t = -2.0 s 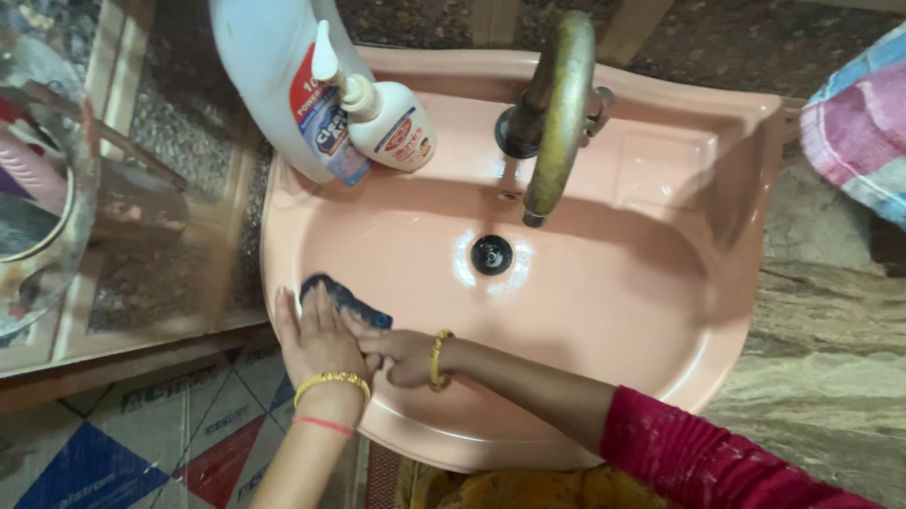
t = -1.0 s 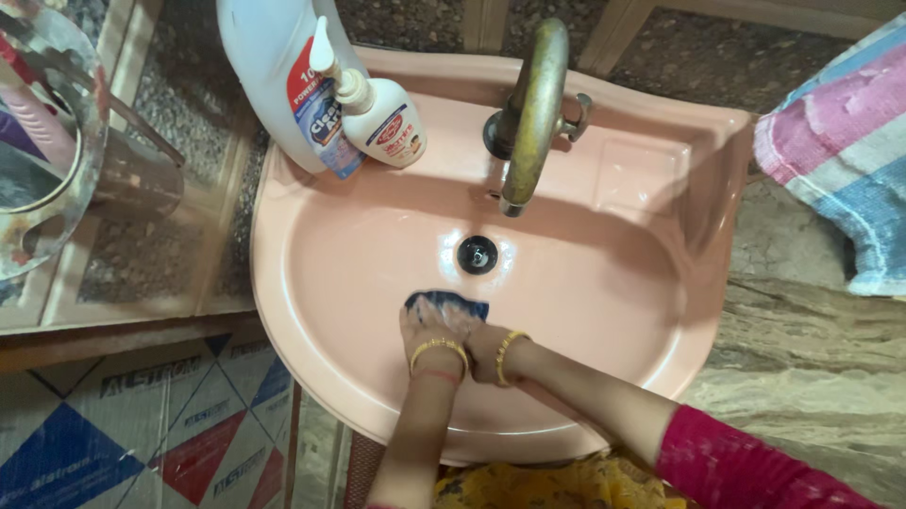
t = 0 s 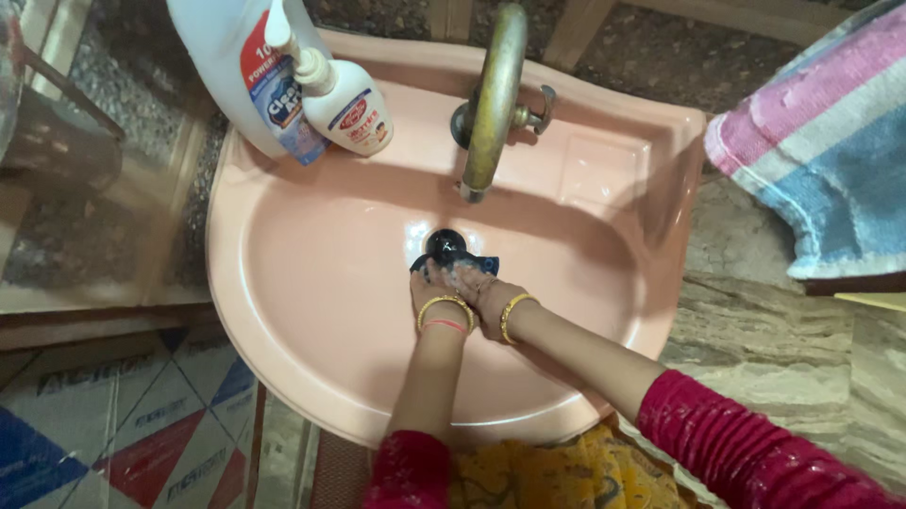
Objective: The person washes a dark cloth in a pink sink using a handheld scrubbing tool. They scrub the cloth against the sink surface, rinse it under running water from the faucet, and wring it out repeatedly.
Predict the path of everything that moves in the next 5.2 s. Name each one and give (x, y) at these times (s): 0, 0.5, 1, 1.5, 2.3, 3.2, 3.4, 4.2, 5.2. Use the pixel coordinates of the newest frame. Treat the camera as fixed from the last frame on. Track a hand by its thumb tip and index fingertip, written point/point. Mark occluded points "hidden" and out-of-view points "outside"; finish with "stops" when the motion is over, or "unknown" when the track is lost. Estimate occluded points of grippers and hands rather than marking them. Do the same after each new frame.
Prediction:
dark blue scrubbing cloth: (456, 266) (495, 294) (526, 322) (474, 265) (479, 257) (453, 278) (443, 267) (426, 256) (437, 270)
left hand: (474, 315)/(457, 275) (525, 351)/(480, 285) (542, 371)/(509, 351) (503, 323)/(475, 281) (511, 319)/(482, 271) (481, 336)/(444, 290) (478, 329)/(438, 278) (451, 307)/(410, 261) (457, 327)/(431, 291)
right hand: (481, 320)/(451, 275) (516, 335)/(488, 303) (556, 364)/(520, 333) (498, 312)/(472, 271) (506, 306)/(481, 265) (477, 317)/(444, 276) (471, 325)/(443, 275) (462, 307)/(441, 251) (463, 304)/(442, 267)

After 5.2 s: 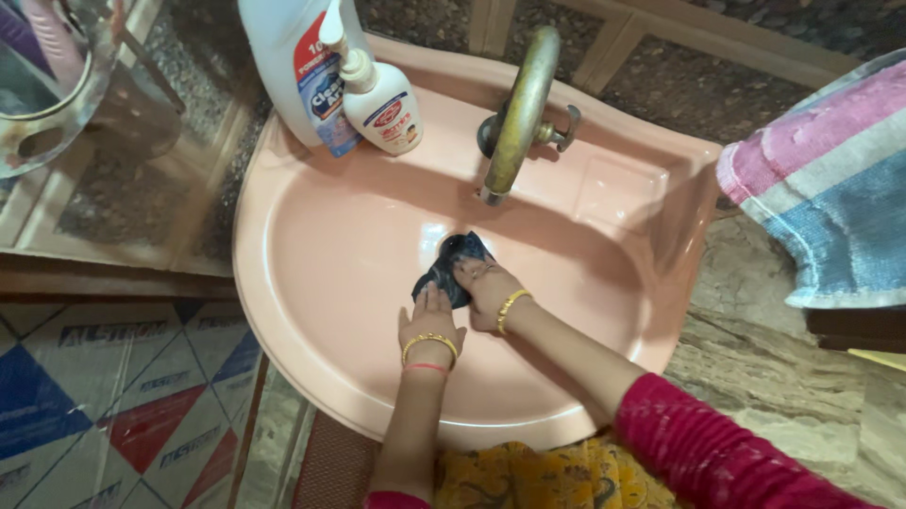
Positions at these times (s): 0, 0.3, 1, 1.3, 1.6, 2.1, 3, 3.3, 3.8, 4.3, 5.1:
dark blue scrubbing cloth: (450, 271) (476, 305) (504, 313) (514, 318) (498, 306) (497, 309) (507, 297) (533, 307) (524, 303) (505, 293) (544, 298)
left hand: (463, 330)/(441, 292) (451, 328)/(452, 320) (458, 285)/(452, 307) (471, 316)/(457, 321) (502, 342)/(488, 316) (526, 338)/(496, 329) (527, 314)/(505, 309) (533, 336)/(517, 334) (542, 330)/(523, 308) (516, 319)/(511, 313) (553, 341)/(544, 332)
right hand: (472, 308)/(456, 269) (488, 327)/(487, 324) (504, 298)/(505, 295) (532, 291)/(532, 285) (524, 336)/(495, 303) (549, 334)/(494, 317) (553, 316)/(501, 314) (559, 331)/(523, 328) (557, 332)/(513, 315) (544, 319)/(502, 315) (574, 326)/(543, 321)

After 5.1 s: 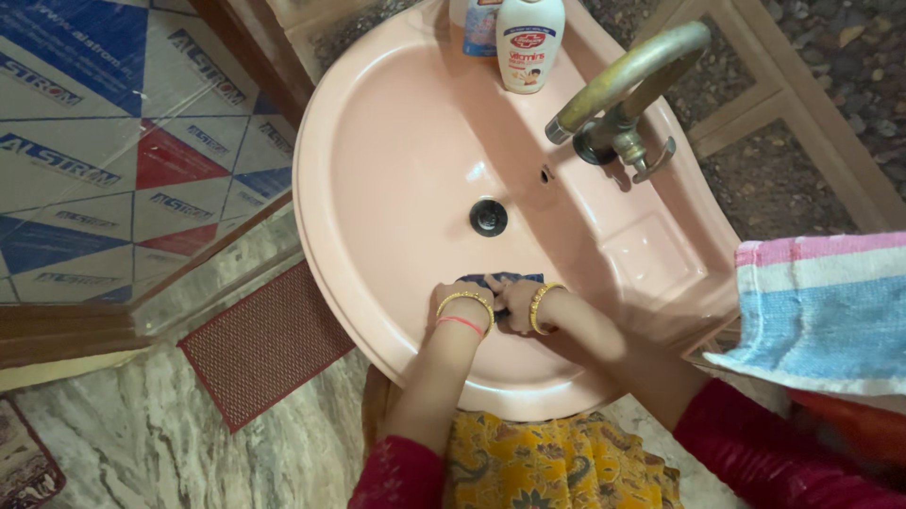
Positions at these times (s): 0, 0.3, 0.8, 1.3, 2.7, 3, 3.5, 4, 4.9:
dark blue scrubbing cloth: (498, 284) (469, 258) (463, 257) (471, 271) (480, 259) (496, 353) (485, 285) (485, 275) (479, 288)
left hand: (478, 321)/(477, 312) (460, 287)/(453, 274) (461, 292)/(455, 261) (468, 304)/(464, 281) (479, 295)/(472, 280) (462, 342)/(467, 340) (466, 313)/(467, 309) (473, 315)/(470, 306) (469, 341)/(465, 319)
right hand: (504, 326)/(483, 306) (481, 305)/(453, 272) (474, 304)/(444, 275) (468, 325)/(451, 283) (500, 309)/(466, 275) (525, 368)/(478, 371) (493, 331)/(462, 306) (491, 328)/(457, 299) (498, 338)/(460, 315)

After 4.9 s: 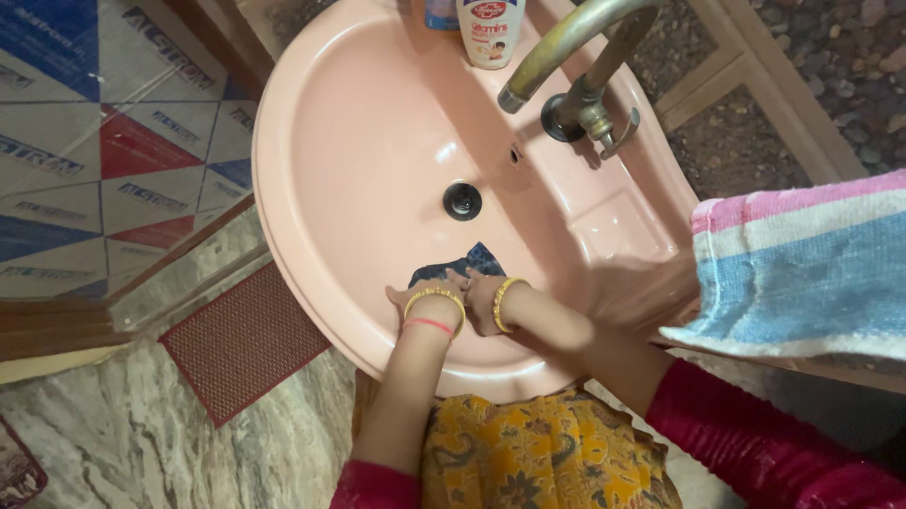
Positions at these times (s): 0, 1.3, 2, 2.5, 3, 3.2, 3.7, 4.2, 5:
dark blue scrubbing cloth: (459, 270) (404, 234) (406, 227) (416, 193) (411, 213) (410, 236) (407, 241) (414, 224) (425, 234)
left hand: (449, 323)/(446, 302) (396, 273)/(390, 234) (385, 247)/(383, 238) (384, 238)/(400, 196) (398, 259)/(402, 224) (412, 276)/(402, 242) (424, 265)/(406, 260) (414, 259)/(408, 245) (415, 277)/(414, 267)
right hand: (478, 320)/(441, 298) (412, 300)/(380, 266) (412, 284)/(387, 239) (412, 249)/(395, 201) (421, 268)/(390, 225) (414, 296)/(380, 261) (411, 309)/(392, 267) (424, 280)/(389, 243) (437, 293)/(399, 261)

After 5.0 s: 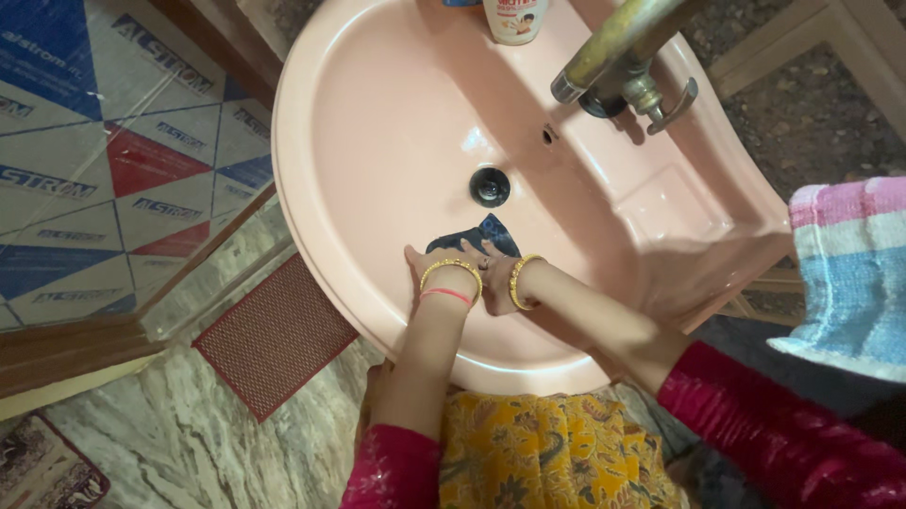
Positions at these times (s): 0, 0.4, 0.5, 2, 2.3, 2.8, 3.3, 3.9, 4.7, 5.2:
dark blue scrubbing cloth: (473, 239) (475, 230) (478, 240) (475, 223) (480, 241) (487, 225) (480, 228) (476, 217) (476, 234) (473, 212)
left hand: (466, 285)/(463, 272) (471, 271)/(461, 246) (477, 271)/(463, 252) (457, 254)/(454, 232) (460, 260)/(459, 242) (457, 250)/(459, 240) (449, 253)/(453, 238) (438, 252)/(457, 215) (417, 274)/(443, 259) (451, 254)/(451, 213)
right hand: (492, 301)/(448, 269) (486, 294)/(450, 264) (484, 303)/(448, 274) (481, 292)/(452, 250) (470, 309)/(440, 266) (483, 294)/(464, 236) (467, 299)/(454, 249) (458, 286)/(450, 225) (461, 298)/(446, 245) (452, 283)/(443, 229)

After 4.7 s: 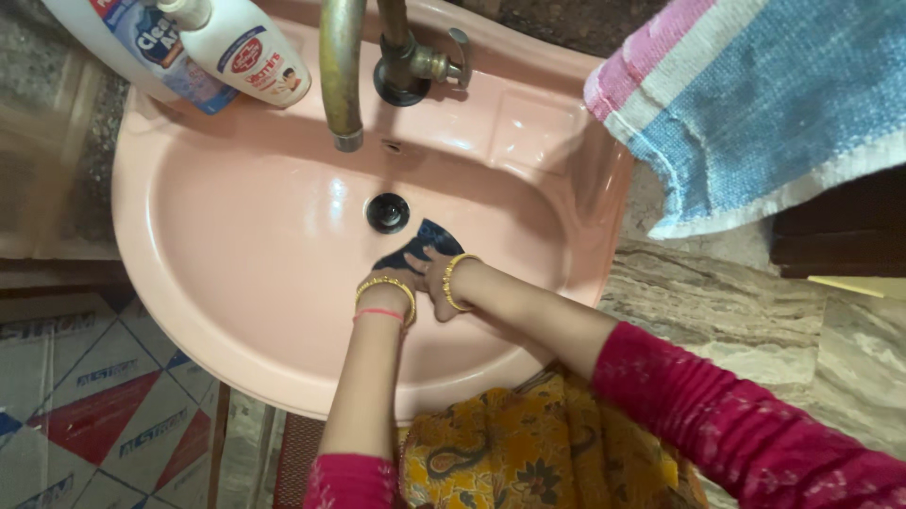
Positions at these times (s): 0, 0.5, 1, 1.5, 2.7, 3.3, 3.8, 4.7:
dark blue scrubbing cloth: (419, 249) (402, 234) (403, 237) (409, 236) (441, 226) (444, 237) (440, 243) (422, 227)
left hand: (399, 319)/(411, 288) (414, 279)/(388, 247) (387, 309)/(385, 264) (403, 269)/(394, 247) (417, 300)/(429, 239) (435, 296)/(433, 251) (416, 316)/(429, 260) (416, 274)/(409, 239)
right hand: (448, 309)/(403, 276) (430, 303)/(390, 267) (436, 303)/(391, 259) (443, 299)/(398, 264) (471, 290)/(438, 245) (468, 299)/(426, 262) (464, 308)/(428, 267) (451, 295)/(411, 257)

